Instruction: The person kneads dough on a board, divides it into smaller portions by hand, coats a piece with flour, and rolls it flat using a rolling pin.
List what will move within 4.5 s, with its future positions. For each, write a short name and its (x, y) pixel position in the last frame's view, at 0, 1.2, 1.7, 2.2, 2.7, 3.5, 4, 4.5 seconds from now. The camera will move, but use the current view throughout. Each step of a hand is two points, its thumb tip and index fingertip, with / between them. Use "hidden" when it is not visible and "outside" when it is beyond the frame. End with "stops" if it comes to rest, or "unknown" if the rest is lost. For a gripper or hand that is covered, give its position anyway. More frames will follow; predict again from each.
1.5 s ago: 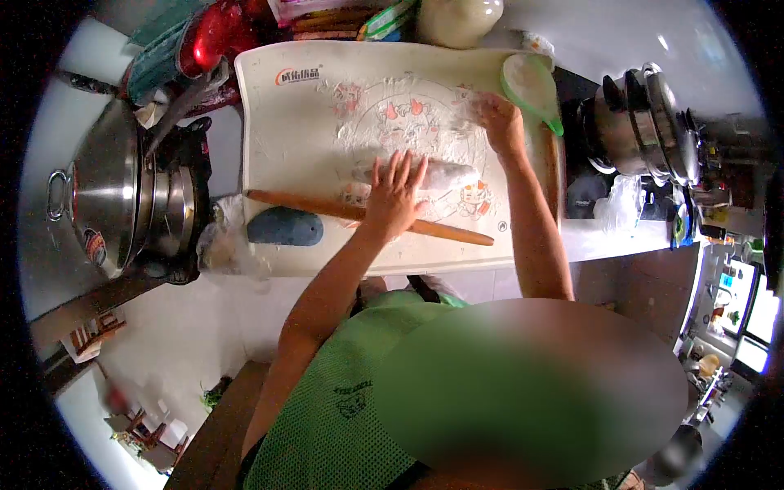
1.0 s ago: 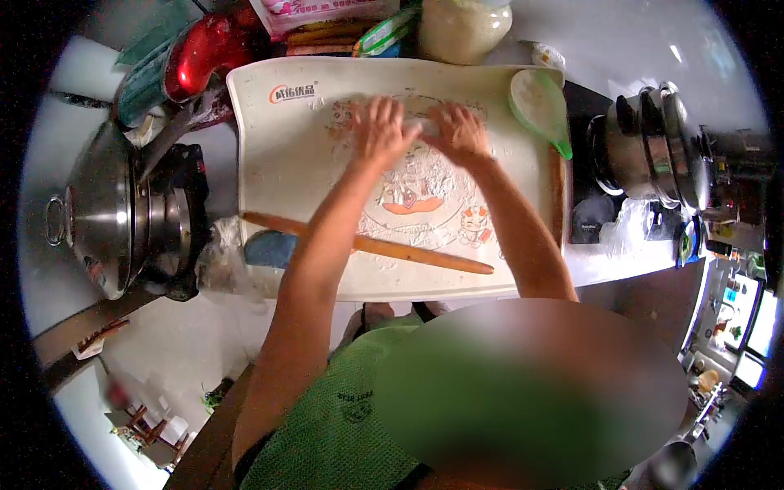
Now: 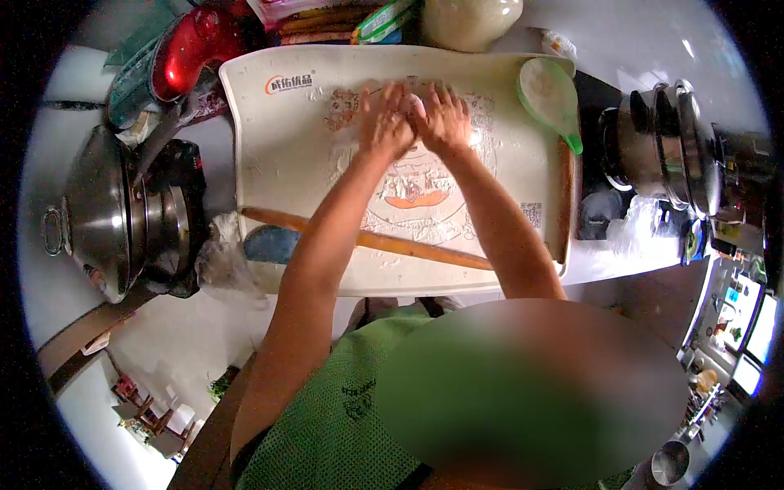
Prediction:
white dough log: (414, 132) (409, 131) (404, 162) (409, 170) (402, 88) (409, 159) (398, 184) (415, 153)
left hand: (413, 114)/(414, 90) (382, 119)/(367, 91) (415, 183)/(419, 147) (401, 187)/(400, 154) (381, 97)/(368, 72) (388, 161)/(383, 131) (367, 206)/(358, 168) (421, 168)/(420, 136)
right hand: (411, 104)/(428, 84) (442, 123)/(454, 97) (420, 182)/(442, 144) (441, 190)/(449, 154) (423, 100)/(428, 69) (382, 156)/(401, 120) (425, 215)/(428, 173) (446, 170)/(455, 145)

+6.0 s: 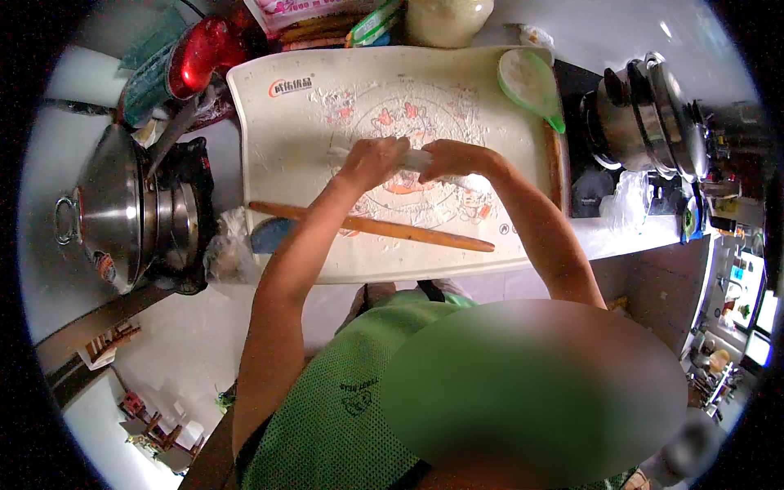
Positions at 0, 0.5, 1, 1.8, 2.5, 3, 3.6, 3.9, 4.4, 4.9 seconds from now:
white dough log: (414, 160) (403, 159) (398, 162) (402, 158) (387, 140) (397, 138) (400, 138) (403, 141) (401, 150) (382, 159)
long tapered wooden rolling pin: (371, 227) (371, 227) (371, 227) (371, 227) (373, 220) (423, 145) (508, 172) (523, 172) (515, 161) (515, 161)
left hand: (398, 160)/(402, 148) (355, 168)/(359, 146) (337, 177)/(335, 151) (376, 170)/(376, 142) (331, 160)/(325, 133) (313, 155)/(299, 130) (396, 153)/(396, 122) (403, 158)/(396, 129) (361, 172)/(354, 151) (322, 177)/(317, 160)
right hand: (422, 184)/(425, 170) (451, 179)/(455, 168) (451, 175)/(463, 146) (430, 170)/(432, 137) (381, 228)/(381, 212) (438, 163)/(441, 148) (508, 187)/(519, 176) (519, 180)/(531, 175) (451, 165)/(453, 133) (446, 159)/(446, 145)

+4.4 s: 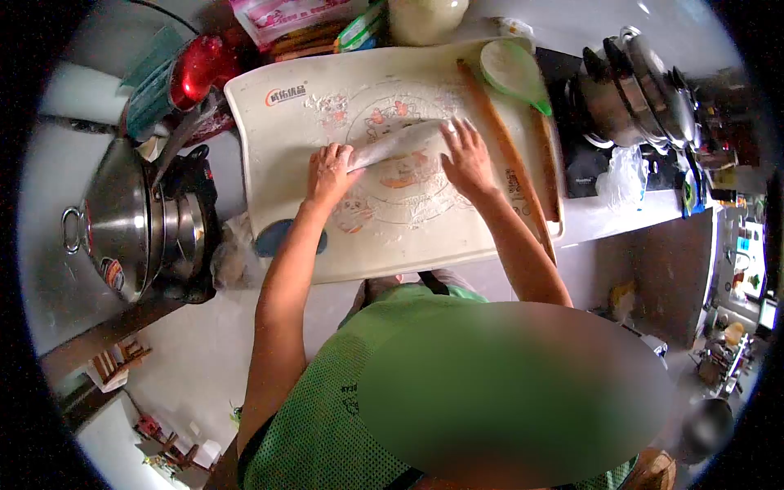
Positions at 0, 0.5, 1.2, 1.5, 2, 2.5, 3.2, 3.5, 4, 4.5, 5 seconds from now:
white dough log: (394, 145) (377, 155) (372, 153) (373, 156) (376, 160) (377, 160) (371, 166) (392, 178) (376, 152) (373, 152) (404, 184)
floured dough piece: hidden hidden hidden hidden hidden hidden hidden (447, 130) (460, 130) (462, 138) (462, 138)
left hand: (358, 170)/(350, 150) (321, 178)/(315, 162) (363, 166)/(341, 138) (361, 179)/(336, 147) (412, 169)/(409, 149) (418, 171)/(413, 143) (413, 164)/(406, 161) (421, 148)/(421, 162) (363, 95)/(386, 113) (311, 115)/(326, 122) (401, 182)/(398, 164)
right hand: (444, 155)/(443, 124) (439, 151)/(438, 138) (393, 164)/(396, 130) (402, 165)/(403, 131) (415, 169)/(420, 160) (406, 174)/(407, 174) (427, 158)/(423, 152) (417, 139)/(413, 130) (439, 134)/(451, 111) (376, 160)/(383, 171) (391, 189)/(394, 190)

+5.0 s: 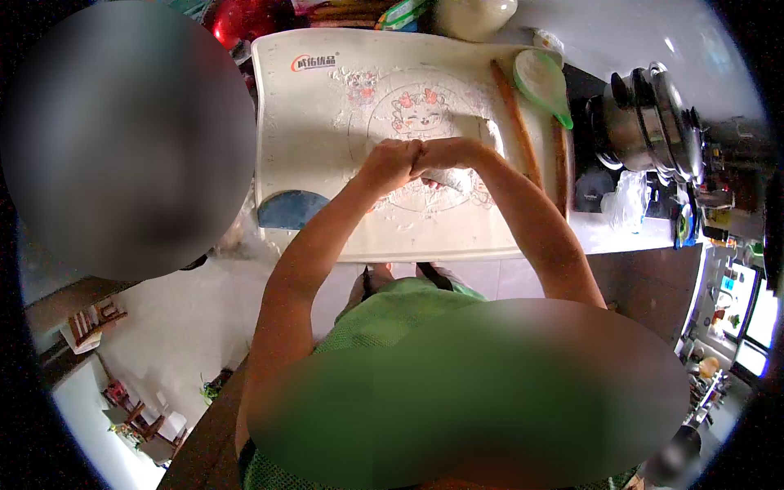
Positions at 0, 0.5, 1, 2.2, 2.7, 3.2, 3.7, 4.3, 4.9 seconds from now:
white dough log: (423, 171) (378, 189) (353, 172) (318, 118) stops
floured dough piece: (489, 135) (489, 135) hidden (473, 145) (471, 144) (476, 166) (466, 158) (472, 129) (466, 132)
floured dough piece: hidden (427, 154) (465, 121) (422, 153) (416, 145) (416, 159) (416, 154) (406, 127) (409, 139)
left hand: (420, 169)/(421, 151) (426, 171)/(410, 179) (359, 108)/(374, 134) (436, 164)/(441, 128) (434, 145)/(428, 111) (436, 168)/(438, 128) (431, 140)/(414, 118) (407, 158)/(409, 150) (436, 135)/(425, 106)
right hand: (411, 174)/(412, 177) (421, 156)/(420, 149) (453, 120)/(447, 108) (469, 158)/(484, 137) (451, 139)/(466, 110) (450, 163)/(474, 136) (458, 149)/(462, 124) (463, 161)/(470, 140) (439, 119)/(455, 93)

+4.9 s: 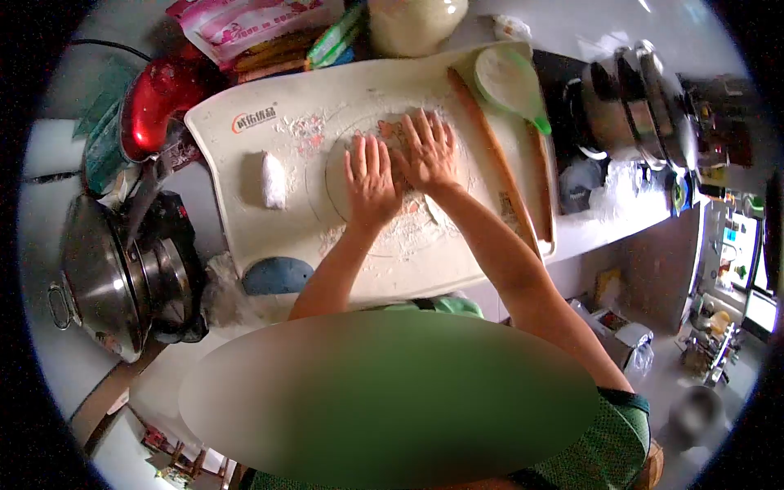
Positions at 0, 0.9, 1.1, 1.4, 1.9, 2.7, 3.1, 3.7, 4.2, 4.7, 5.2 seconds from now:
floured dough piece: (431, 159) (423, 169) (424, 174) (434, 178) (431, 173) (431, 173) (428, 168) (431, 176) stops
floured dough piece: (370, 181) (362, 175) (362, 175) (362, 175) (362, 175) (362, 175) (362, 175) (349, 181) (351, 177) (305, 153) (302, 155)
short dark wooden rolling pin: (540, 181) (540, 181) (540, 181) (540, 181) (540, 181) (540, 181) (540, 181) (540, 181) (540, 181) (547, 176) (517, 186)
blue-grey dough scraper: (277, 276) (277, 276) (277, 276) (277, 276) (277, 276) (277, 276) (285, 275) (251, 255) (246, 261) stops
left hand: (398, 173)/(380, 143) (454, 165)/(439, 127) (456, 172)/(442, 136) (436, 176)/(428, 145) (344, 190)/(316, 176) (341, 216)/(327, 194) (291, 287)/(279, 252) (263, 253)/(232, 237) (364, 204)/(354, 175) (356, 152)/(344, 128) (441, 189)/(436, 154)
right hand: (399, 152)/(411, 118) (528, 98)/(533, 96) (543, 108)/(546, 99) (525, 97)/(526, 84) (468, 94)/(460, 93) (456, 183)/(457, 182) (405, 199)/(411, 171) (360, 221)/(359, 196) (484, 173)/(500, 151) (548, 187)/(556, 180) (511, 196)/(521, 190)

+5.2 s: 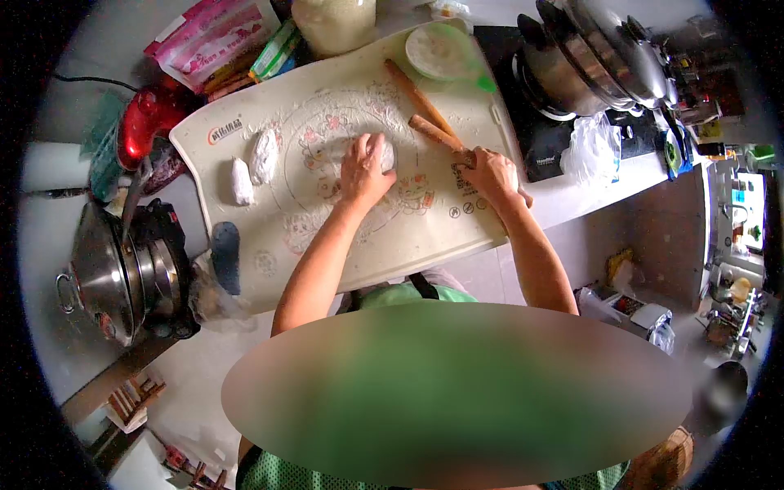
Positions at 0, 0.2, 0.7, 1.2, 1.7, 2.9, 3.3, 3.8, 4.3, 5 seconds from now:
floured dough piece: (381, 154) (365, 158) (370, 157) (368, 164) stops
long tapered wooden rolling pin: (461, 149) (476, 165) (511, 178) (495, 163) stops
short dark wooden rolling pin: (469, 156) (486, 178) (506, 170) (436, 153) (365, 177) (366, 166) (358, 185) (362, 202) (365, 162) (368, 181)
left hand: (390, 169)/(377, 135) (375, 174)/(367, 139) (374, 172)/(360, 140) (331, 177)/(303, 153) (348, 189)/(330, 159) (331, 153)/(329, 151) (335, 178)/(322, 150) (326, 210)/(326, 188) (344, 154)/(331, 126) (335, 199)/(323, 170)
right hand: (463, 166)/(476, 160) (480, 185)/(492, 181) (500, 180)/(513, 177) (441, 171)/(448, 153) (382, 188)/(396, 153) (400, 157)/(403, 155) (375, 179)/(393, 145) (402, 212)/(394, 192) (379, 161)/(398, 131) (390, 201)/(396, 173)

